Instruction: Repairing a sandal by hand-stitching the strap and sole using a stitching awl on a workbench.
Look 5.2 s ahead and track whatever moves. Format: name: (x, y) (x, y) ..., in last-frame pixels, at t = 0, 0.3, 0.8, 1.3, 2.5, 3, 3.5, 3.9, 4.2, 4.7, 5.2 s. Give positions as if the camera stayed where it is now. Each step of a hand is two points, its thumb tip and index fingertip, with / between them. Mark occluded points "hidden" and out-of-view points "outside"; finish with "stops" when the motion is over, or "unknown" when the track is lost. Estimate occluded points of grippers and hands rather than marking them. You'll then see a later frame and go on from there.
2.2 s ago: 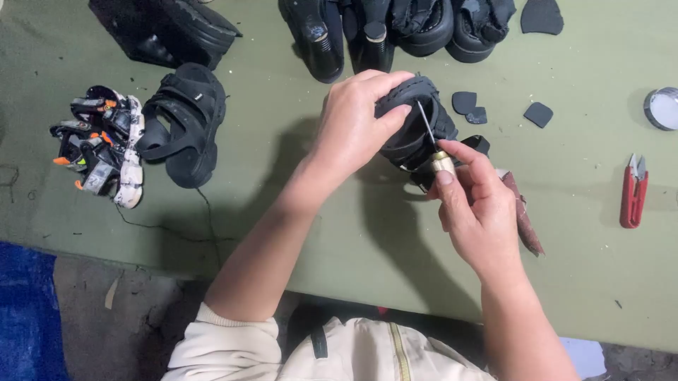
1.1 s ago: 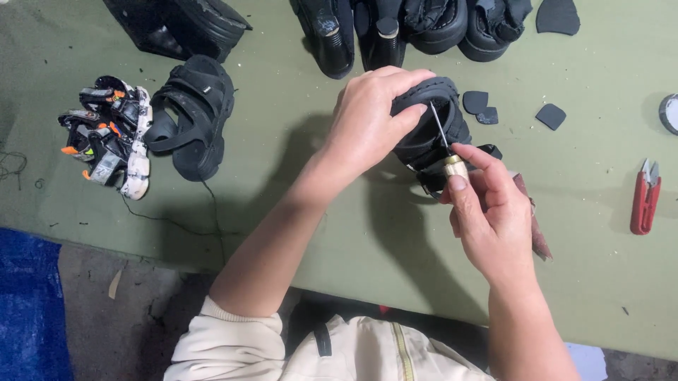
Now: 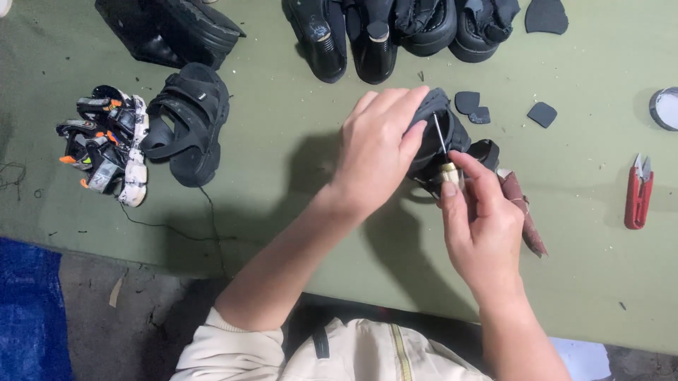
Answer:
black strap sandal: (443, 143) (448, 148) (446, 152) (442, 152) (450, 146) (454, 148) (452, 146) (456, 149) (457, 149) (458, 150) (465, 149)
wooden-handled stitching awl: (449, 171) (451, 178) (471, 180) (467, 171) (431, 183) (429, 177) (440, 194) (432, 190) (431, 189) (435, 188) (434, 179)
left hand: (420, 122)/(425, 91) (427, 126)/(432, 96) (424, 130)/(433, 99) (421, 127)/(427, 104) (410, 134)/(406, 112) (412, 134)/(407, 113) (408, 130)/(406, 109) (411, 135)/(407, 114) (411, 137)/(408, 116) (414, 138)/(411, 116) (420, 139)/(417, 116)
right hand: (452, 186)/(455, 157) (450, 191)/(451, 160) (485, 187)/(465, 164) (481, 188)/(459, 168) (434, 180)/(419, 163) (420, 186)/(421, 153) (443, 196)/(435, 162) (434, 195)/(431, 159) (432, 192)/(427, 158) (433, 191)/(429, 157) (430, 188)/(431, 153)

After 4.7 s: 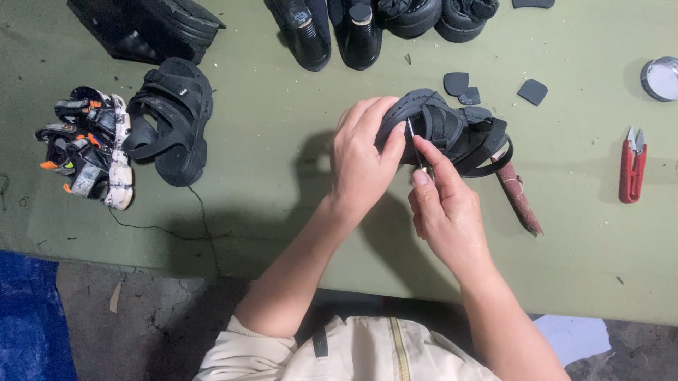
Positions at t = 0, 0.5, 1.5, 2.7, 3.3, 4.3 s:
wooden-handled stitching awl: (423, 173) (422, 163) (436, 169) (432, 172) (426, 175) (427, 173)
right hand: (421, 175)/(415, 141) (418, 173)/(417, 136) (437, 185)/(434, 146) (432, 184)/(429, 145) (427, 186)/(421, 148) (425, 188)/(426, 150)

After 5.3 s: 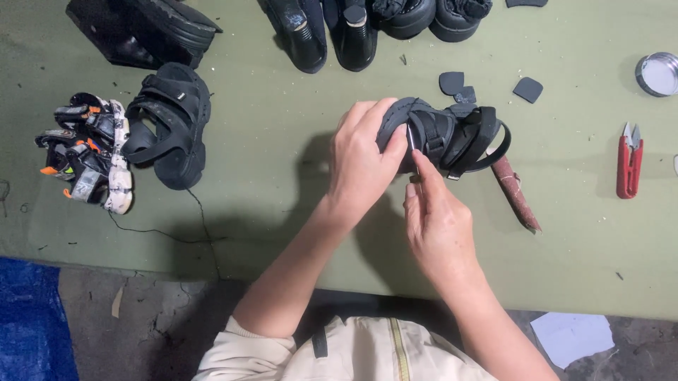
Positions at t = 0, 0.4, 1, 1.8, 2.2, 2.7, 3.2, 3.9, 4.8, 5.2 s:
black strap sandal: (445, 137) (445, 139) (442, 159) (448, 156) (440, 145) (435, 137) (368, 111) (336, 133) (438, 145) (465, 117)
wooden-handled stitching awl: (417, 176) (419, 176) (493, 133) (514, 107) (526, 131) (504, 172) (497, 185) (408, 186) (500, 215) (480, 219)
black stitching thread: hidden hidden (450, 118) (460, 117) (466, 126) (440, 146) hidden hidden hidden (384, 119)
left hand: (402, 127)/(394, 101) (405, 128)/(399, 103) (413, 149)/(432, 127) (416, 142)/(440, 121) (410, 135)/(423, 105) (395, 127)/(396, 99) (302, 146)/(310, 135) (286, 160)/(276, 142) (368, 111)/(370, 77) (357, 107)/(364, 66)
right hand: (416, 189)/(416, 156) (418, 189)/(416, 156) (470, 153)/(474, 126) (469, 115)/(491, 91) (478, 140)/(500, 119) (462, 177)/(474, 151) (473, 184)/(486, 146) (401, 188)/(406, 164) (507, 167)/(492, 154) (483, 176)/(490, 185)

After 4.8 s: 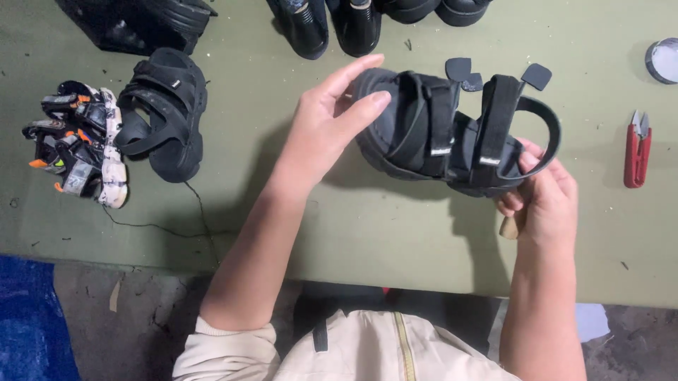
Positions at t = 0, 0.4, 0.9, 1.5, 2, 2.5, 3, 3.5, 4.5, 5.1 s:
black strap sandal: (453, 133) (478, 104) (467, 136) (451, 163) (483, 144) (459, 141) (453, 125) (435, 124) (434, 137) (440, 141)
wooden-handled stitching awl: (515, 206) (493, 210) (507, 226) (540, 195) (537, 213) (530, 195) (542, 186) (450, 213) (414, 171) (436, 173)
black stitching thread: hidden (400, 106) (378, 99) (350, 91) hidden hidden hidden hidden (387, 115) (408, 117)
left hand: (383, 97)/(384, 61) (372, 93)/(378, 48) (420, 121)/(412, 127) (359, 54)/(375, 35) (340, 101)/(316, 43) (368, 131)/(380, 103) (367, 125)/(373, 101) (367, 138)/(363, 110) (383, 141)/(375, 114) (393, 137)/(395, 112)
right hand: (524, 157)/(507, 143) (496, 166)/(504, 175) (510, 171)/(510, 194) (532, 171)/(521, 155) (558, 171)/(550, 148) (539, 162)/(537, 135) (564, 138)/(561, 122) (431, 208)/(414, 168) (407, 181)/(405, 146) (430, 182)/(425, 145)

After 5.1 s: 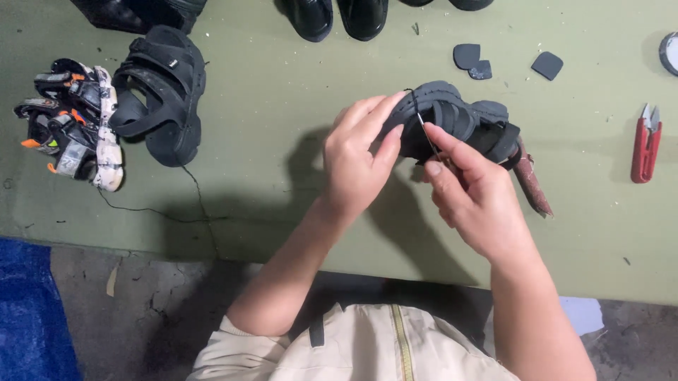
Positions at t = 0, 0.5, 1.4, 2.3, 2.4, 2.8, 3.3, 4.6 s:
black strap sandal: (447, 127) (445, 123) (424, 120) (420, 137) (418, 138) (415, 136) (405, 109) (409, 111)
wooden-handled stitching awl: (441, 161) (458, 178) (430, 174) (525, 88) (510, 95) (495, 99) (478, 138) (514, 132)
black stitching thread: (413, 101) (431, 99) (406, 97) (425, 108) (425, 108) (428, 106) (416, 115) (453, 102)
left hand: (398, 122)/(401, 94) (394, 119)/(411, 91) (382, 120)/(387, 94) (384, 130)/(399, 101) (384, 128)/(399, 98) (389, 125)/(406, 96) (374, 97)/(378, 66) (378, 89)/(375, 54)
right hand: (434, 170)/(430, 131) (445, 176)/(441, 116) (418, 168)/(415, 115) (465, 75)/(505, 18) (466, 100)/(472, 36) (436, 100)/(449, 58) (429, 151)/(435, 92) (482, 116)/(485, 97)

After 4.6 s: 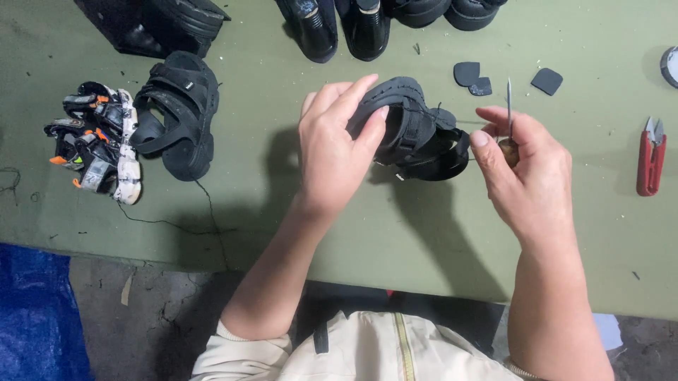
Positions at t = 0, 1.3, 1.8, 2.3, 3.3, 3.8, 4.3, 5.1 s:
black strap sandal: (408, 129) (407, 123) (414, 119) (414, 123) (395, 127) stops
wooden-handled stitching awl: (509, 148) (458, 145) (408, 173) (402, 166) (384, 168) (388, 170) stops
left hand: (378, 109)/(375, 77) (383, 106)/(375, 82) (371, 106)/(363, 78) (366, 118)/(362, 86) (349, 116)/(343, 94) (351, 126)/(349, 96) (346, 120)/(345, 97) (346, 120)/(345, 98)
right hand: (477, 134)/(481, 115) (410, 144)/(458, 90) (402, 179)/(396, 139) (395, 168)/(389, 133) (381, 177)/(373, 141) (383, 174)/(373, 138) (385, 180)/(375, 144) (385, 179)/(375, 144)

